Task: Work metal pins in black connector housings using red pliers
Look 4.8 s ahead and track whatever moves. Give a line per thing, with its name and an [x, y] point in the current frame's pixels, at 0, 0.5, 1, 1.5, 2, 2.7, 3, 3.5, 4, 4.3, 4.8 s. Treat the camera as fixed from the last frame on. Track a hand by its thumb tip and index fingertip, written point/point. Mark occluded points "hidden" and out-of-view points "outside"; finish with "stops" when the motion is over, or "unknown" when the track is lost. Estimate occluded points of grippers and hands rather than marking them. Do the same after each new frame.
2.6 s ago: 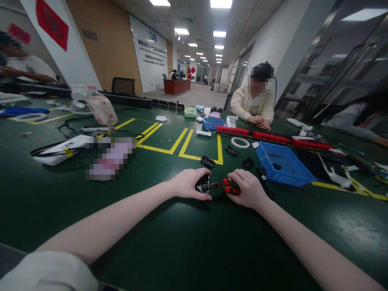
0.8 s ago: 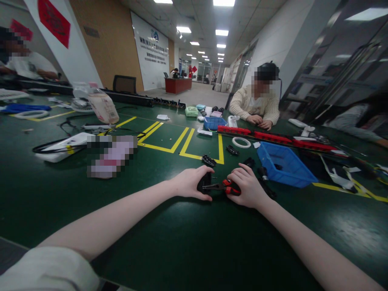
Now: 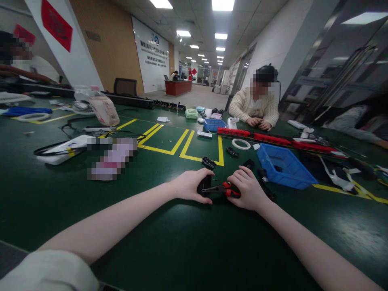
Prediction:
red-handled needle-nose pliers: [225, 188] [225, 189] [225, 189] [225, 188] [226, 189] [228, 187] [227, 187] [228, 186] [230, 182] [229, 182] [232, 177]
black connector housing: [205, 186] [204, 187] [204, 186] [205, 185] [205, 185] [205, 182] [204, 181] [204, 183] [204, 178] stops
left hand: [211, 205]/[214, 176] [212, 204]/[213, 179] [211, 205]/[213, 177] [212, 204]/[213, 177] [212, 204]/[213, 175] [209, 198]/[215, 169] [211, 198]/[209, 173] [211, 197]/[207, 180] [211, 189]/[206, 175] stops
right hand: [229, 193]/[227, 185] [229, 193]/[227, 185] [229, 193]/[227, 185] [229, 192]/[228, 184] [229, 190]/[227, 183] [230, 189]/[230, 182] [229, 189]/[230, 181] [229, 190]/[229, 182] [230, 186]/[232, 180] [229, 186]/[231, 180] [229, 182]/[232, 173]

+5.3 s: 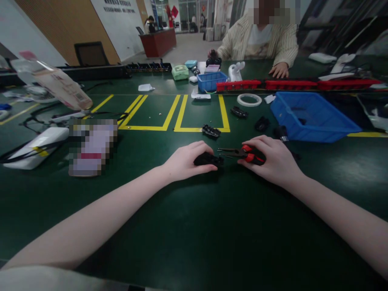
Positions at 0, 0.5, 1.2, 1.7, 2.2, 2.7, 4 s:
red-handled needle-nose pliers: [245, 154] [249, 158] [260, 153] [256, 161] [255, 166] [258, 164] [254, 175]
black connector housing: [209, 160] [210, 163] [209, 162] [208, 161] [209, 162] [211, 162] [212, 168]
left hand: [216, 168]/[213, 157] [214, 171]/[213, 159] [215, 168]/[215, 158] [212, 167]/[217, 158] [212, 167]/[216, 158] [216, 169]/[218, 158] [223, 177]/[218, 164]
right hand: [240, 161]/[244, 147] [249, 165]/[252, 147] [276, 161]/[278, 142] [270, 175]/[266, 162] [269, 179]/[268, 149] [267, 176]/[271, 154] [264, 187]/[263, 165]

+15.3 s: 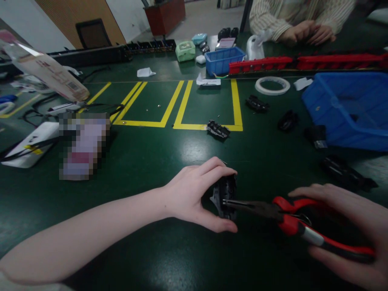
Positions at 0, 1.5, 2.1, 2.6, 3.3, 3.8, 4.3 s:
red-handled needle-nose pliers: [285, 215] [278, 208] [277, 209] [279, 206] [275, 196] [270, 194] [270, 197]
black connector housing: [225, 196] [225, 190] [216, 186] [212, 185] stops
left hand: [238, 233]/[238, 176] [234, 218]/[242, 167] [239, 225]/[225, 172] [234, 214]/[220, 179] [228, 201]/[226, 180] [226, 198]/[229, 179] [226, 202]/[230, 182]
right hand: [305, 232]/[297, 192] [294, 231]/[289, 193] [295, 234]/[292, 194] [295, 230]/[294, 193] [292, 215]/[287, 187] [289, 211]/[282, 182] [289, 212]/[285, 182]

